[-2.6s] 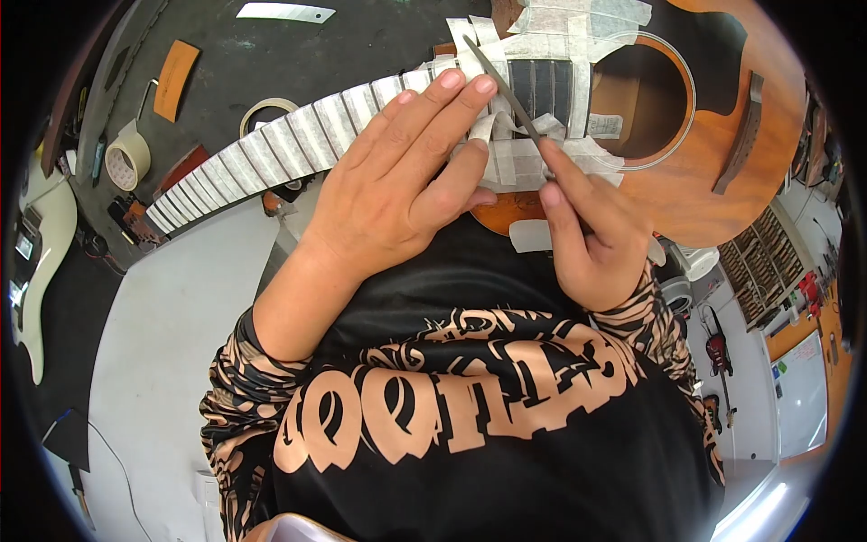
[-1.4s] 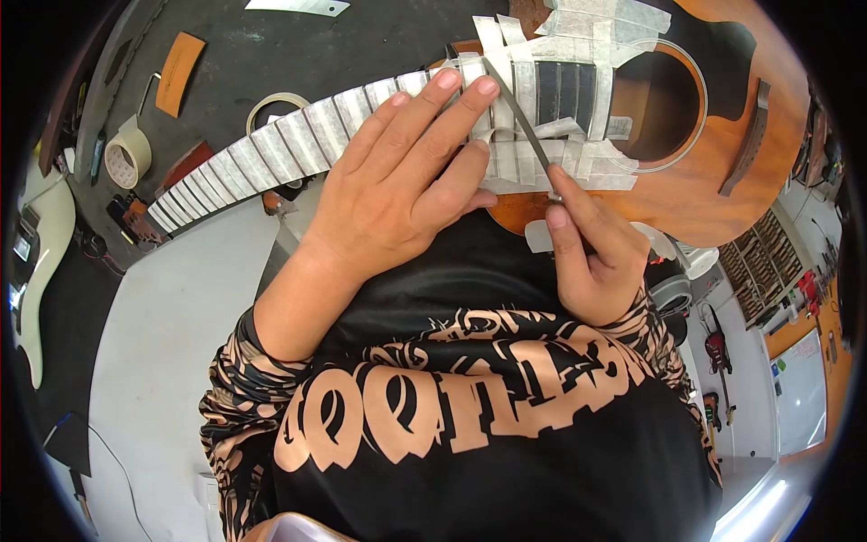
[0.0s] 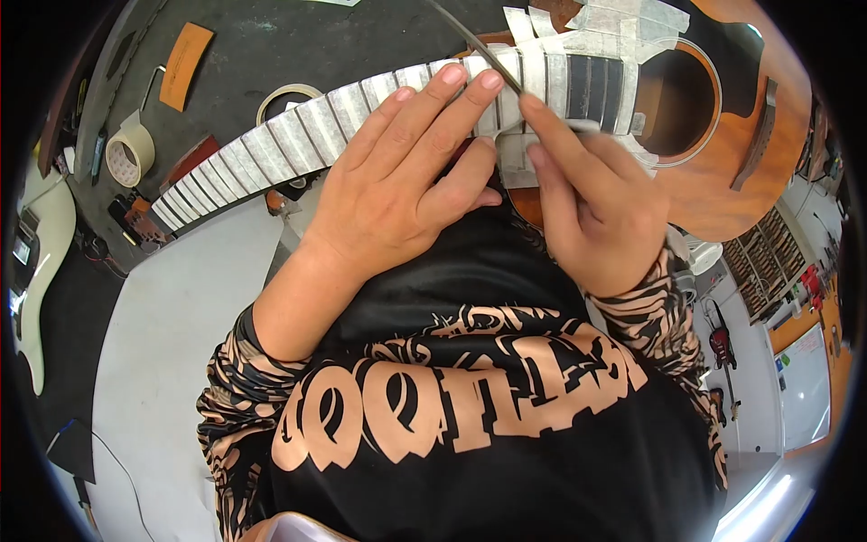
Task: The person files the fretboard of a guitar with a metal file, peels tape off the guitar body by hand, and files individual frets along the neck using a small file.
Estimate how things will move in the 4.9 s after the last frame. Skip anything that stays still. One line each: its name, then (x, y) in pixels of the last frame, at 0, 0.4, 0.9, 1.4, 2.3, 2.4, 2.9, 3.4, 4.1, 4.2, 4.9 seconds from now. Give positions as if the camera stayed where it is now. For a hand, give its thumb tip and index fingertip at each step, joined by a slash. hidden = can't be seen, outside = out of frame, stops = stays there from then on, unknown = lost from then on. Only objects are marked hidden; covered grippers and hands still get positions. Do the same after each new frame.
slim metal file: (493, 62) (532, 117) (513, 117) (496, 71) (448, 80) (428, 61) (447, 79) (433, 101) (394, 69) (406, 84) (430, 104)
left hand: (481, 192)/(462, 152) (484, 191)/(466, 151) (466, 195)/(455, 147) (463, 198)/(455, 145) (438, 199)/(433, 125) (436, 198)/(432, 126) (440, 196)/(431, 126) (419, 199)/(401, 133) (417, 199)/(398, 135) (411, 201)/(387, 138) (395, 200)/(366, 143)
right hand: (551, 158)/(537, 102) (557, 204)/(557, 158) (548, 208)/(541, 159) (540, 176)/(522, 124) (495, 176)/(479, 117) (495, 157)/(467, 97) (494, 172)/(476, 119) (477, 191)/(459, 142) (460, 165)/(429, 116) (465, 181)/(438, 132) (472, 205)/(456, 156)

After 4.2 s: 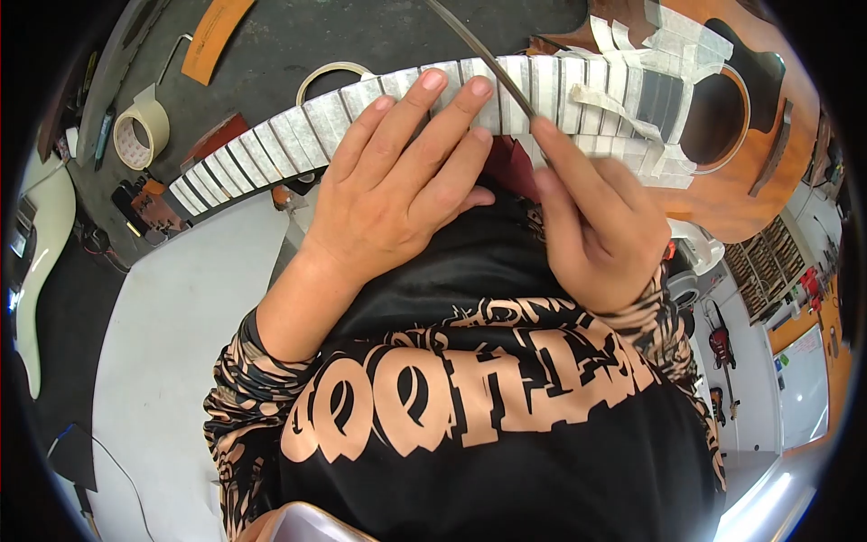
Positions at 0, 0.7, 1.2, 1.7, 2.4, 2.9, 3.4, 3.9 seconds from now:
slim metal file: (500, 73) (512, 97) (472, 78) (425, 62) (456, 92) (398, 65) (380, 72) (403, 131)
left hand: (478, 192)/(476, 124) (461, 190)/(451, 126) (451, 193)/(440, 123) (433, 193)/(417, 129) (422, 196)/(399, 134) (405, 192)/(383, 142) (406, 197)/(382, 141) (379, 202)/(345, 143)
right hand: (546, 176)/(537, 125) (546, 199)/(539, 150) (529, 175)/(510, 123) (498, 150)/(469, 95) (504, 193)/(488, 143) (466, 163)/(433, 110) (455, 160)/(423, 110) (447, 220)/(430, 171)

